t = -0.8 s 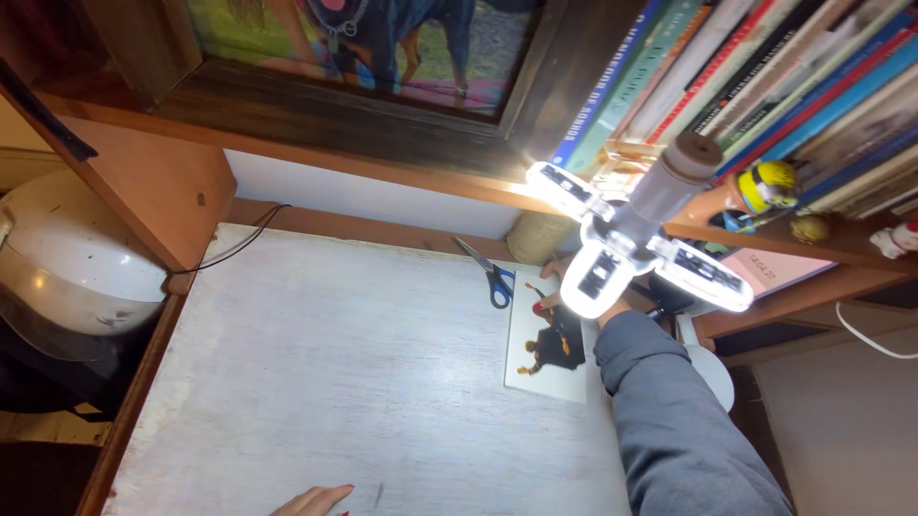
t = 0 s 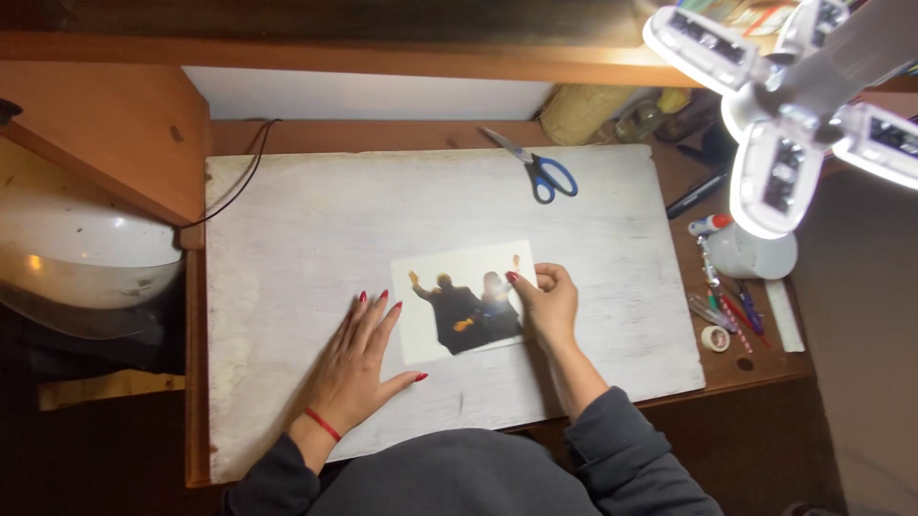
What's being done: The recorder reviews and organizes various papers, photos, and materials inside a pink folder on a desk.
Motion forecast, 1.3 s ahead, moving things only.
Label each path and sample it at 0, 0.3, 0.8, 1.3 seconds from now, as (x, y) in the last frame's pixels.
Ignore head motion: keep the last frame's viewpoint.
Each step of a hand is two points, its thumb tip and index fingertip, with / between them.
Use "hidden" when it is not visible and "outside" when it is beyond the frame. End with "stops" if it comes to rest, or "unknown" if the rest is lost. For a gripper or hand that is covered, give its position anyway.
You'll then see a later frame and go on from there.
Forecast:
photo of two people waving: (466, 301) (445, 319) (438, 325) (429, 319)
right hand: (512, 278)/(528, 271) (495, 302)/(517, 284) (481, 381)/(483, 293) (462, 377)/(458, 301)

